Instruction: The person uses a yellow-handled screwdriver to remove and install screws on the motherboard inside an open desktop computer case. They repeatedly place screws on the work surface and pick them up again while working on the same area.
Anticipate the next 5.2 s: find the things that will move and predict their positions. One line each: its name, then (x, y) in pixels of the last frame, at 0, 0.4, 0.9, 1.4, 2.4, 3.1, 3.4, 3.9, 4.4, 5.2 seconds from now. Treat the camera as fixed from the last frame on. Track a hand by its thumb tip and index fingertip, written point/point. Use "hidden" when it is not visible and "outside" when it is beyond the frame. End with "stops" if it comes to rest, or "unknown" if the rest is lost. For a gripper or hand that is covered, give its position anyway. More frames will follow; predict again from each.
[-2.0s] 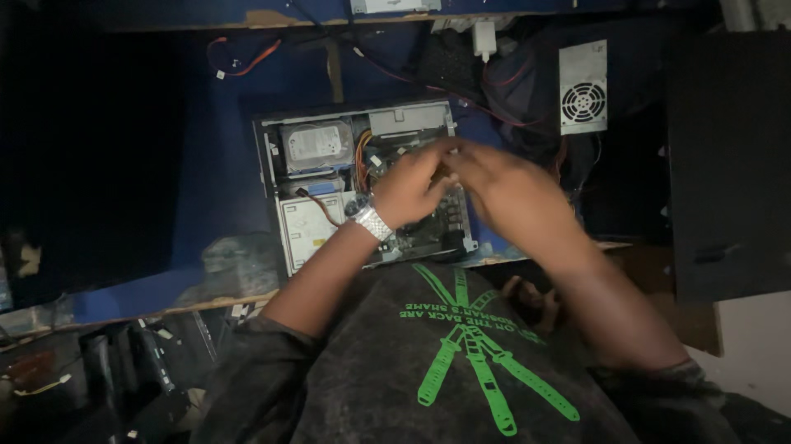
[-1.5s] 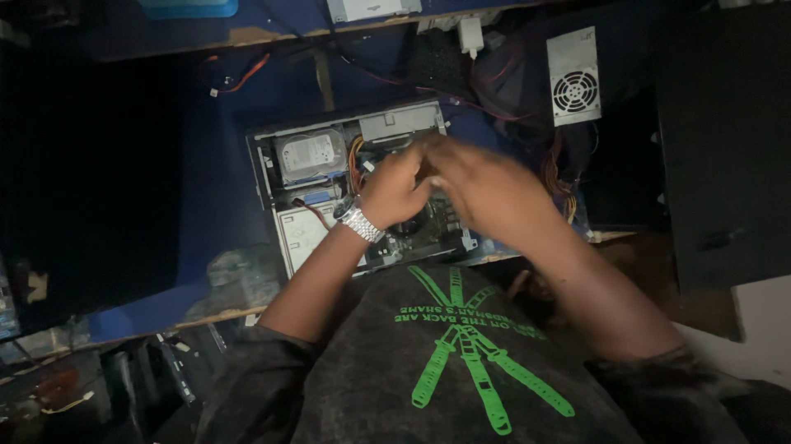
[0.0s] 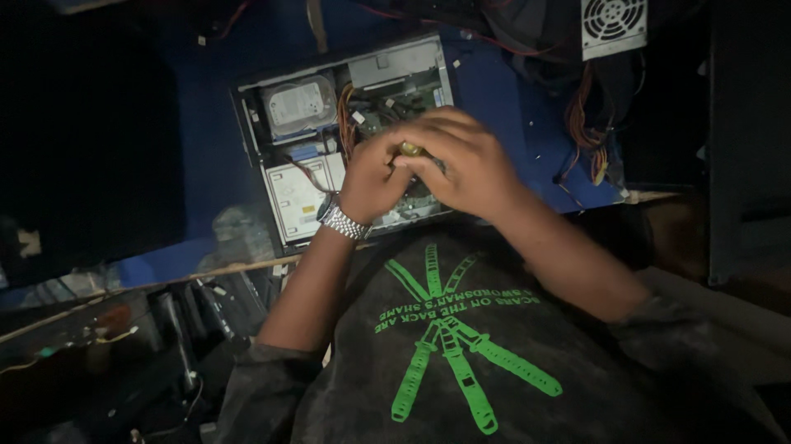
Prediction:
yellow-handled screwdriver: (410, 149) (414, 170) (395, 217) (378, 181) (366, 155) (361, 148) (356, 146) (351, 164) (346, 166) (339, 170)
left hand: (414, 158)/(418, 136) (419, 178)/(418, 153) (385, 225)/(387, 193) (382, 202)/(377, 176) (364, 176)/(365, 148) (361, 169)/(362, 142) (358, 167)/(358, 141) (363, 172)/(348, 161) (355, 190)/(349, 153) (341, 184)/(331, 168)
right hand: (394, 163)/(393, 134) (408, 184)/(399, 155) (384, 235)/(362, 198) (371, 196)/(346, 168) (357, 170)/(331, 137) (347, 163)/(323, 131) (345, 162)/(317, 127) (330, 175)/(310, 149) (311, 174)/(348, 182) (292, 174)/(300, 169)

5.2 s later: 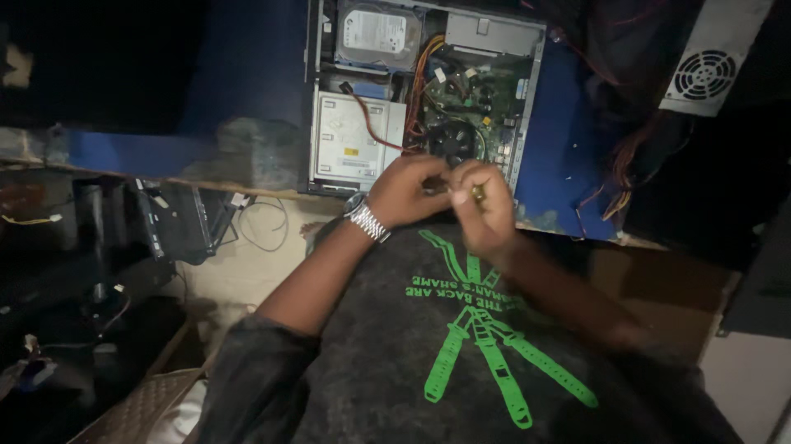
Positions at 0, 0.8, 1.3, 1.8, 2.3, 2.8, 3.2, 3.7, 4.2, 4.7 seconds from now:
yellow-handled screwdriver: (475, 194) (410, 179) (441, 188) (444, 182) (457, 182) (459, 182) (459, 178) (455, 174) (456, 181) (449, 180)
left hand: (453, 198)/(447, 181) (431, 203)/(446, 188) (451, 213)/(475, 176) (462, 209)/(467, 180) (465, 196)/(455, 174) (462, 198)/(453, 173) (463, 196)/(451, 170) (458, 192)/(444, 166) (459, 200)/(445, 172) (460, 204)/(476, 175)
right hand: (456, 191)/(461, 189) (430, 189)/(454, 215) (479, 193)/(482, 217) (452, 196)/(469, 210) (446, 236)/(468, 228) (459, 432)/(494, 416) (520, 309)/(543, 322) (492, 215)/(509, 224) (486, 192)/(492, 175) (478, 176)/(472, 201)

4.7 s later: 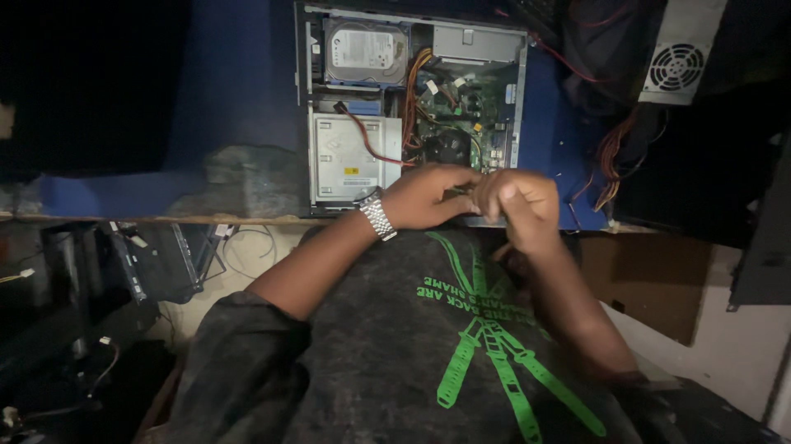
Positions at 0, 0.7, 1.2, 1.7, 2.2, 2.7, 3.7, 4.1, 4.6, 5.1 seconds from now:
yellow-handled screwdriver: (465, 190) (470, 190) (477, 186) (475, 184) (474, 180) (474, 183) (481, 179) (467, 179) (461, 197) (437, 195)
left hand: (476, 211)/(487, 182) (485, 206)/(473, 181) (486, 206)/(491, 188) (488, 208)/(497, 183) (483, 201)/(501, 174) (477, 197)/(491, 176) (471, 194)/(476, 168) (465, 191)/(477, 168) (485, 213)/(495, 187) (462, 205)/(469, 184)
right hand: (499, 184)/(492, 208) (482, 215)/(501, 193) (486, 201)/(489, 167) (496, 201)/(495, 172) (499, 200)/(491, 174) (493, 200)/(484, 174) (524, 196)/(539, 161) (482, 185)/(462, 183) (456, 202)/(446, 193) (550, 174)/(551, 177)

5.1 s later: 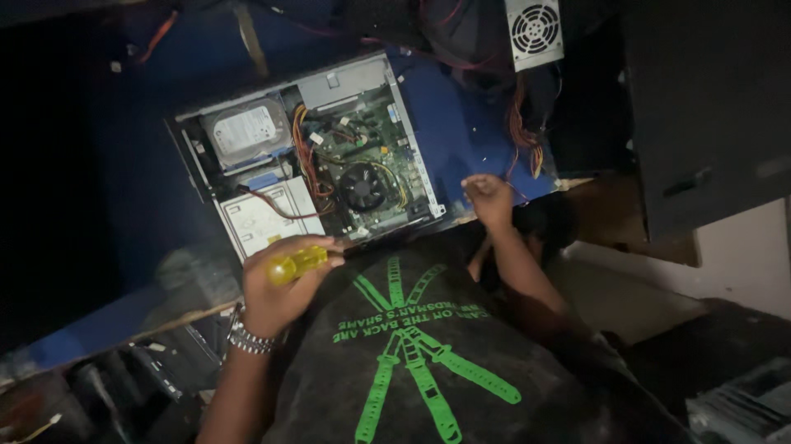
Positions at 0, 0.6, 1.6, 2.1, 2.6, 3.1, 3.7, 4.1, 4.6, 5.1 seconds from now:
yellow-handled screwdriver: (300, 261) (300, 256) (487, 230) (483, 224) (469, 211) stops
left hand: (331, 259)/(327, 240) (334, 253)/(327, 238) (460, 233)/(462, 222) (461, 227)/(466, 219) (448, 217)/(451, 213) stops
right hand: (458, 173)/(462, 174) (467, 168)/(474, 163) (473, 235)/(474, 208) (473, 233)/(471, 203) (460, 215)/(461, 190) (455, 212)/(454, 188) (454, 212)/(455, 186) (455, 212)/(454, 187) (457, 215)/(455, 189) (457, 218)/(455, 194)

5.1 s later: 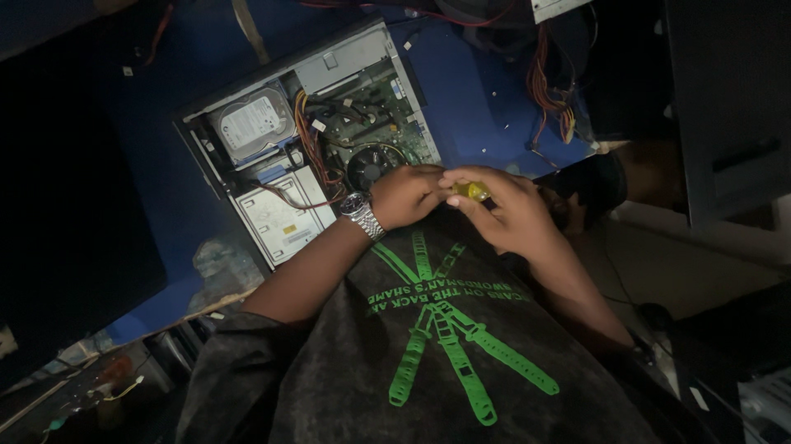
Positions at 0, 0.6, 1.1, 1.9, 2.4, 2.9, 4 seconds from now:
left hand: (448, 195)/(453, 189) (446, 205)/(447, 191) (443, 214)/(449, 205) (436, 211)/(439, 198) (444, 216)/(449, 207) (447, 215)/(443, 200) (442, 218)/(443, 210)
right hand: (452, 200)/(449, 173) (456, 200)/(456, 207) (455, 201)/(462, 224) (426, 215)/(446, 231) (450, 201)/(462, 228) (446, 214)/(458, 231) (436, 216)/(444, 235)

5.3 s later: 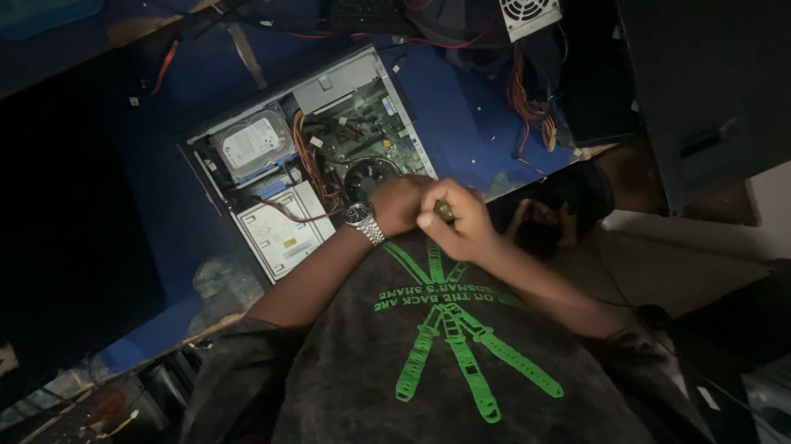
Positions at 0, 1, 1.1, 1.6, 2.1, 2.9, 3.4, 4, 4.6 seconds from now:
yellow-handled screwdriver: (442, 211) (366, 233) (354, 242) (345, 251) (339, 248) (343, 221) (401, 101) (416, 62) (413, 56)
left hand: (433, 212)/(437, 203) (404, 222)/(411, 209) (404, 225)/(410, 213) (402, 232)/(409, 221) (390, 221)/(388, 214) (383, 184)/(376, 173) (401, 120)/(398, 111) (412, 92)/(409, 84) (414, 83)/(410, 79)
right hand: (427, 216)/(433, 214) (484, 176)/(475, 180) (468, 182)/(459, 185) (443, 194)/(435, 194) (481, 158)/(483, 158) (469, 131)/(472, 121) (395, 112)/(378, 71) (403, 71)/(392, 47) (404, 63)/(392, 36)

